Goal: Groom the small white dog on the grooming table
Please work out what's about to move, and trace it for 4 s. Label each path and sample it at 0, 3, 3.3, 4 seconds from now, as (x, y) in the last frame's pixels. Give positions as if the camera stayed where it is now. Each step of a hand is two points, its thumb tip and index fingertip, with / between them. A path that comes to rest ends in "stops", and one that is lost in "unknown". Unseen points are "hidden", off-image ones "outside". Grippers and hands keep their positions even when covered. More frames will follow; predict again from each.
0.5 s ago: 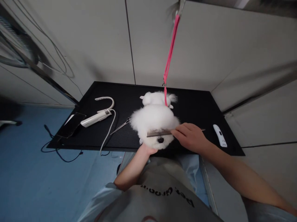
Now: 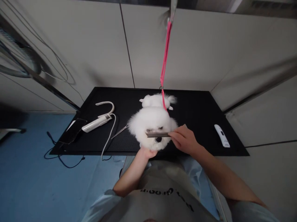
metal grooming comb: (160, 134) (200, 133) (202, 137) hidden
small fluffy white dog: (154, 121) hidden (159, 117) (157, 116)
right hand: (171, 133)/(167, 133) (190, 146)/(187, 148) (194, 143)/(191, 143) (166, 127)/(167, 129)

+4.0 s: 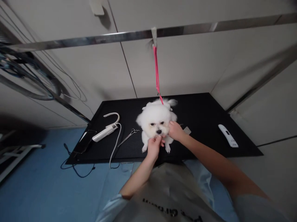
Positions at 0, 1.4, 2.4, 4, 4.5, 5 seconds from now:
metal grooming comb: hidden (160, 129) (201, 138) stops
silver grooming scissors: (128, 136) (128, 136) (156, 171) (171, 143) (173, 143) (169, 141)
left hand: (163, 138)/(164, 139) (157, 118)/(153, 124) (148, 173)/(147, 174) (155, 128)/(162, 133) (153, 129)/(160, 127) (154, 134)/(159, 133)
right hand: (167, 131)/(168, 133) (167, 141)/(166, 141) (161, 179)/(159, 167) (184, 159)/(179, 160) (186, 164)/(181, 165) (181, 160)/(178, 162)

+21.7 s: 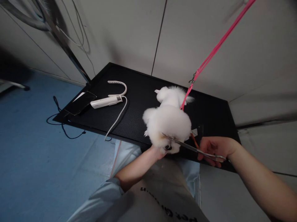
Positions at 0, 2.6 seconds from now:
silver grooming scissors: (193, 149) (214, 160)
right hand: (222, 162)/(200, 160) (202, 166)/(201, 164)

